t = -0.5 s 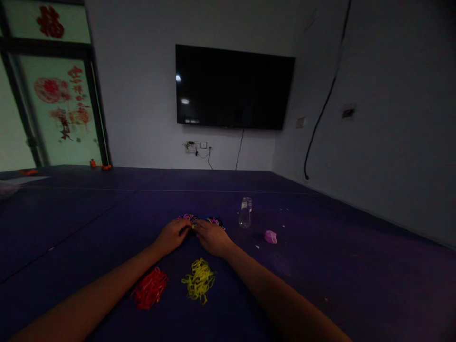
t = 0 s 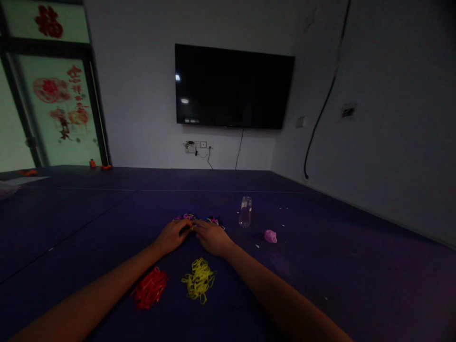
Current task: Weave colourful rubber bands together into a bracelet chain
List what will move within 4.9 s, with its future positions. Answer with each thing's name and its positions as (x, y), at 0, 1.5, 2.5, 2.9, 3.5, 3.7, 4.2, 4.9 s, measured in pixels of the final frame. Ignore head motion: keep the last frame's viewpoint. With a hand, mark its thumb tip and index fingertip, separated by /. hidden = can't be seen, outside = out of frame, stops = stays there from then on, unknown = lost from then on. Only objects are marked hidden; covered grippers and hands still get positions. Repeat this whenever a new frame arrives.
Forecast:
left hand: (190, 230)/(192, 230) (195, 233)/(190, 239) stops

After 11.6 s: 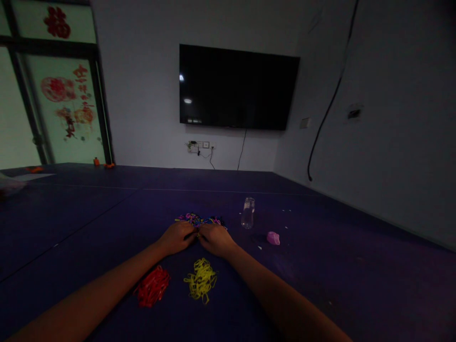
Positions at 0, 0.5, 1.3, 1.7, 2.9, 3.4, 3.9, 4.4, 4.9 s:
left hand: (196, 235)/(195, 239) (195, 231)/(193, 235) (191, 230)/(192, 232) (193, 231)/(193, 236) (193, 231)/(202, 229) (188, 224)/(195, 221) (180, 224)/(184, 224) (182, 226)/(188, 223) (184, 226)/(191, 223)
right hand: (200, 238)/(199, 239) (203, 234)/(203, 234) (211, 229)/(211, 231) (209, 229)/(210, 231) (202, 233)/(199, 231) (203, 232)/(205, 232) stops

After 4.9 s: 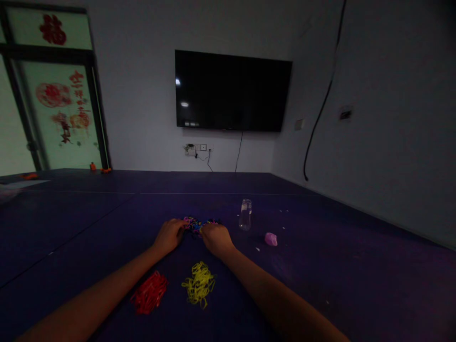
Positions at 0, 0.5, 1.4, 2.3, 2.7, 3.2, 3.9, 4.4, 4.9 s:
left hand: (182, 230)/(189, 227) (182, 231)/(190, 228) (188, 229)/(194, 228) (188, 229)/(196, 226) (188, 233)/(197, 227) (192, 234)/(200, 229) (180, 228)/(188, 220) (179, 236)/(193, 224) (185, 228)/(192, 223)
right hand: (202, 234)/(203, 237) (202, 234)/(203, 237) (201, 235)/(201, 238) (198, 238)/(190, 235) (197, 238)/(191, 236) (197, 238)/(193, 237) (198, 236)/(199, 239) stops

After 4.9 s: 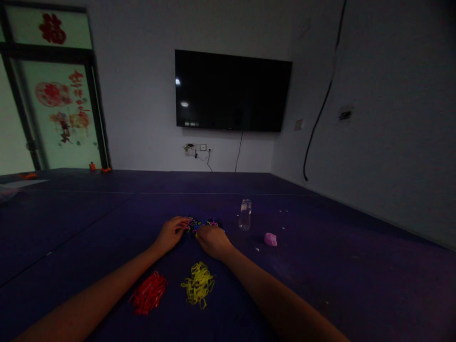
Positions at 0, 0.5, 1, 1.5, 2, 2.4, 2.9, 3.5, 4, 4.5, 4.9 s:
left hand: (185, 228)/(191, 223) (181, 227)/(188, 221) (182, 229)/(191, 221) (187, 232)/(195, 229) (186, 232)/(193, 230) (189, 230)/(195, 228) (188, 230)/(196, 227) (189, 230)/(196, 227) stops

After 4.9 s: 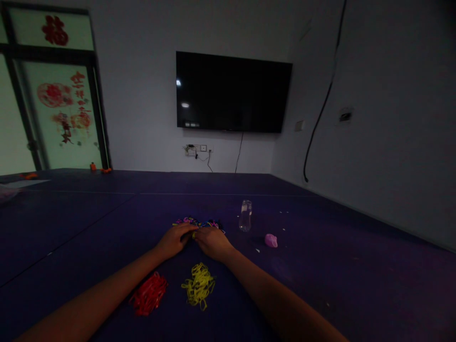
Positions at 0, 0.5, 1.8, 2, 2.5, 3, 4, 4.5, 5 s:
left hand: (190, 234)/(199, 230) (191, 237)/(200, 231) (193, 239)/(196, 239) (193, 239)/(196, 240) (194, 239)/(195, 242) stops

